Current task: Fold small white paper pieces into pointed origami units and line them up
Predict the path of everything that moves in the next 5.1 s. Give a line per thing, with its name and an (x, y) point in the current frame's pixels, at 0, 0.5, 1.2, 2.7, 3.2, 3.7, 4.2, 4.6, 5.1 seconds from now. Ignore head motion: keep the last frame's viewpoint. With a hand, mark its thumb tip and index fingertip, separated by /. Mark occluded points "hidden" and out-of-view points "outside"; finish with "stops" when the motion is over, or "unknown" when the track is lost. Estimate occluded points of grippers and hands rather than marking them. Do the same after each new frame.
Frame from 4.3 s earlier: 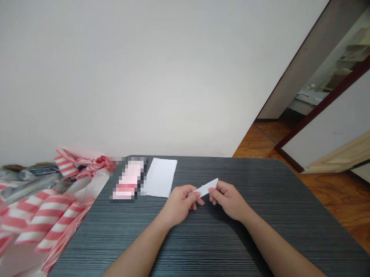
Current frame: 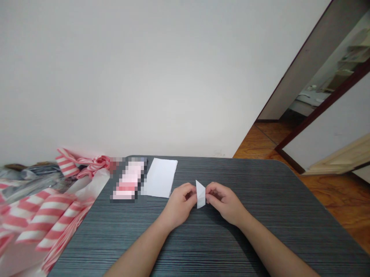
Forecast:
folded white paper boat: (201, 195) (200, 194) (199, 193) (198, 194) (200, 192) (203, 194) (224, 170) (262, 161) (267, 166)
left hand: (199, 195)/(201, 200) (200, 195)/(200, 201) (199, 195)/(201, 199) (199, 197)/(201, 199) (198, 192)/(203, 193) (198, 197)/(205, 197) (207, 198)/(209, 199) (207, 199)/(209, 202) (207, 198)/(209, 202)
right hand: (207, 196)/(206, 196) (207, 196)/(205, 197) (208, 193)/(205, 197) (207, 195)/(204, 196) (207, 195)/(205, 198) (210, 196)/(202, 188) (234, 174)/(230, 173) (270, 168)/(267, 166) (273, 174)/(273, 173)

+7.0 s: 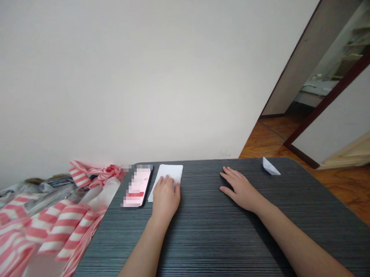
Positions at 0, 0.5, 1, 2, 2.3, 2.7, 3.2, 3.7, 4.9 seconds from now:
small white paper sheet: (168, 173) (176, 167) (208, 184) (212, 199) (211, 195) (212, 192) (211, 191) (211, 192) (220, 211)
left hand: (177, 183)/(175, 183) (174, 181)/(175, 177) (197, 186)/(196, 188) (200, 189)/(199, 185) (200, 190)/(198, 186) (203, 190)/(199, 181) (202, 190)/(201, 194) (202, 190)/(201, 192) (209, 202)/(206, 213)

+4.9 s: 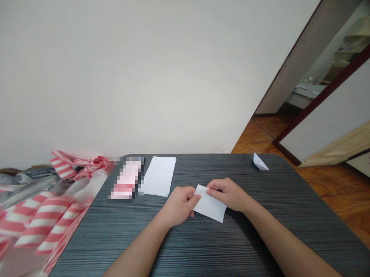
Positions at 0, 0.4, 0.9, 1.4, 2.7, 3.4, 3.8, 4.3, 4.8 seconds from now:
small white paper sheet: (210, 204) (213, 210) (214, 213) (207, 203) (202, 182) (200, 191) stops
left hand: (200, 195)/(196, 206) (202, 198)/(196, 209) (202, 199)/(198, 209) (199, 192)/(197, 201) (195, 184)/(197, 186) (194, 185)/(196, 191) (193, 185)/(197, 182) (196, 187)/(195, 180) (195, 184)/(195, 184)
right hand: (208, 192)/(207, 196) (205, 192)/(204, 197) (205, 190)/(204, 197) (209, 190)/(212, 200) (215, 181)/(213, 192) (209, 191)/(212, 199) (212, 187)/(204, 183) (212, 190)/(203, 190) (213, 185)/(204, 180)

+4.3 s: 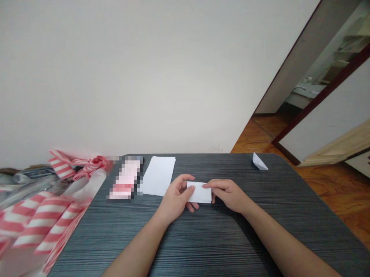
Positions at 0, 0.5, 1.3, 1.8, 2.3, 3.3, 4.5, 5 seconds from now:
small white paper sheet: (199, 192) (199, 192) (199, 190) (199, 191) (200, 194) (201, 203) (201, 197) (201, 196)
left hand: (196, 186)/(195, 179) (194, 184)/(195, 183) (195, 185)/(194, 180) (200, 190)/(197, 185) (199, 192)/(198, 191) (201, 191)/(202, 199) (194, 186)/(195, 195) (196, 186)/(198, 195)
right hand: (212, 189)/(203, 190) (213, 184)/(204, 180) (207, 190)/(204, 190) (208, 192)/(204, 191) (208, 189)/(205, 194) (205, 193)/(205, 203) (209, 188)/(210, 197) (208, 187)/(211, 198)

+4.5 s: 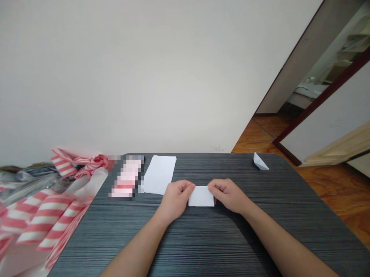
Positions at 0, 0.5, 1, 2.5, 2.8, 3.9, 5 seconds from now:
left hand: (194, 185)/(196, 194) (196, 185)/(198, 195) (197, 185)/(199, 190) (200, 190)/(201, 190) (200, 190)/(200, 190) (200, 190)/(200, 190) (203, 193)/(201, 192)
right hand: (209, 188)/(210, 196) (209, 187)/(211, 197) (208, 188)/(207, 198) (209, 188)/(206, 187) (208, 186)/(210, 196) (208, 188)/(209, 196) (204, 192)/(207, 199)

